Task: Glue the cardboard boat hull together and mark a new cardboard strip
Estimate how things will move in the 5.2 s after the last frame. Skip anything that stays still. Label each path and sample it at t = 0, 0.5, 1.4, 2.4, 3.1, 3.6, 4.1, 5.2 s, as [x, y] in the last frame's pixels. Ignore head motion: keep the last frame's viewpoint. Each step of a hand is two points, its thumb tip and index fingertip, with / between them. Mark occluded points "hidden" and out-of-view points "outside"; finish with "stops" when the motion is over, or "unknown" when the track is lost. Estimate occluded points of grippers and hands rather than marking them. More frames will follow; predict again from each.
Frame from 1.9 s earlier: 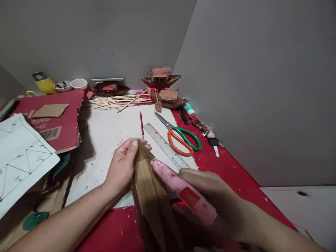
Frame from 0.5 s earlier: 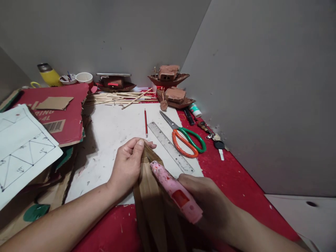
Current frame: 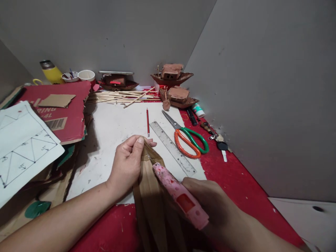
brown cardboard boat hull: [154, 204] [153, 200] [158, 205] [162, 200] [163, 201] [165, 203] [166, 203] [169, 207]
pink hot glue gun: [181, 195] [191, 198] [223, 205] stops
left hand: [144, 137]/[154, 145] [139, 134]/[148, 142] [153, 144]/[159, 141] [158, 153]/[163, 160] [158, 152]/[163, 157] [162, 156]/[167, 163] [160, 154]/[164, 160] [167, 156]/[164, 171]

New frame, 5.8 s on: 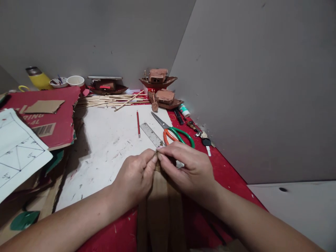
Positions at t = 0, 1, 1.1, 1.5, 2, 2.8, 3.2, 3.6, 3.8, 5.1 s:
brown cardboard boat hull: [159, 206] [159, 181] [157, 177] [153, 176] [142, 172] [140, 169] [158, 192] [158, 200] [160, 201] [159, 205]
left hand: [156, 158]/[154, 172] [146, 140]/[155, 148] [146, 142]/[156, 151] [147, 145]/[175, 169] [142, 139]/[161, 167] [134, 136]/[130, 129] [147, 152]/[151, 146] [148, 158]/[155, 157] [151, 171]/[162, 151] [149, 172]/[166, 158]
right hand: [161, 154]/[154, 157] [176, 132]/[174, 135] [179, 130]/[177, 131] [181, 130]/[177, 131] [177, 137]/[175, 134] [165, 154]/[158, 140] [161, 155]/[157, 158] [160, 163]/[163, 167] [159, 163]/[162, 167] [166, 170]/[178, 179]

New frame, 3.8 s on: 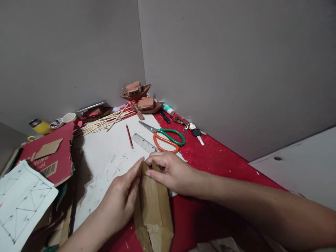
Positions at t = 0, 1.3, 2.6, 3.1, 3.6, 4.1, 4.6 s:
brown cardboard boat hull: [153, 208] [152, 212] [151, 212] [134, 205] [127, 200] [129, 195] [136, 194]
pink hot glue gun: [164, 191] [164, 191] [164, 191] [160, 182] [233, 152] [173, 159] [128, 164]
left hand: [142, 181]/[146, 160] [141, 182]/[148, 166] [140, 172]/[152, 176] [125, 160]/[130, 167] [124, 161]/[130, 159] [120, 159]/[122, 161] [123, 161]/[124, 162]
right hand: [148, 172]/[150, 174] [153, 177]/[165, 183] [151, 176]/[165, 182] [180, 189]/[175, 186] [205, 155]/[201, 159] unknown

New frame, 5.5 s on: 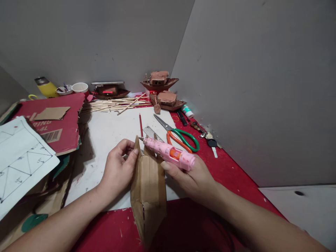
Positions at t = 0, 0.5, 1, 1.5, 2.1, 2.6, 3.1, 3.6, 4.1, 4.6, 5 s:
brown cardboard boat hull: [149, 186] [146, 186] [146, 186] [146, 183] [145, 180] [145, 182] [147, 182] [147, 183] [148, 184] [146, 182] [152, 190]
pink hot glue gun: [169, 153] [169, 156] [168, 157] [167, 159] [164, 162] [164, 164] [171, 159] [169, 162] [169, 162] [181, 136] [171, 158]
left hand: [137, 150]/[139, 153] [137, 149]/[139, 152] [137, 149]/[138, 152] [135, 147]/[136, 149] [132, 145]/[134, 147] [132, 147]/[134, 149] stops
right hand: [159, 163]/[149, 144] [159, 164]/[150, 147] [159, 166]/[149, 151] [158, 168]/[148, 155] [157, 172]/[148, 165] [156, 174]/[149, 163] [162, 166]/[154, 151] [160, 170]/[154, 159] [160, 170]/[156, 161] [171, 144]/[171, 142] [169, 146]/[170, 143]

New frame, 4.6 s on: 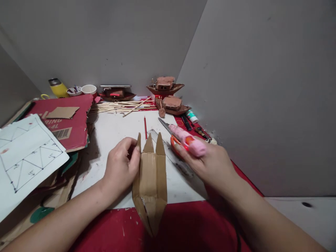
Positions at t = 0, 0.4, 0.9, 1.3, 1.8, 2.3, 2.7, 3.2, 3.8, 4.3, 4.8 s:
brown cardboard boat hull: [150, 182] [156, 190] [164, 196] [167, 199] [170, 201] [172, 204] [173, 201] [176, 203] [174, 203] [174, 207] [175, 208]
pink hot glue gun: [186, 139] [175, 161] [167, 147] stops
left hand: [137, 149]/[139, 152] [138, 149]/[141, 152] [150, 159]/[153, 161] [154, 163]/[158, 165] [156, 164]/[159, 165] [158, 164]/[159, 168] [157, 163]/[160, 166] [154, 167]/[161, 172] [152, 164]/[158, 165] [156, 166]/[158, 168] [157, 167]/[160, 169]
right hand: [176, 147]/[176, 145] [173, 149]/[175, 146] [168, 162]/[165, 160] [168, 162]/[169, 168] [169, 163]/[168, 169] [168, 164]/[169, 171] [169, 163]/[175, 170] [168, 164]/[179, 172] [167, 164]/[176, 172] [165, 167]/[173, 173] [165, 167]/[172, 174]

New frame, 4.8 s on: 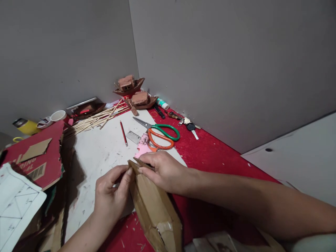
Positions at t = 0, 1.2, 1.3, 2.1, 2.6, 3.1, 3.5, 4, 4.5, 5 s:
brown cardboard boat hull: [155, 206] [153, 210] [153, 210] [148, 209] [148, 208] [149, 208] [148, 208] [144, 210] [147, 208] [148, 210]
pink hot glue gun: [143, 148] [143, 148] [143, 148] [147, 149] [158, 158] [158, 163] [158, 162] [160, 162] [161, 160] [149, 150]
left hand: [132, 173]/[135, 174] [130, 171]/[134, 172] [130, 171]/[134, 172] [128, 172]/[133, 176] [127, 170]/[132, 174] [128, 170]/[133, 174] [128, 172]/[132, 175] [125, 170]/[129, 177] [134, 174]/[135, 175] [137, 174]/[140, 174]
right hand: [141, 169]/[147, 173] [141, 175]/[148, 177] [141, 170]/[148, 172] [151, 154]/[156, 155] [157, 175]/[136, 163] [156, 175]/[135, 166] [156, 175]/[136, 165] [156, 175]/[136, 167] [155, 172]/[137, 166] [136, 167]/[123, 149]

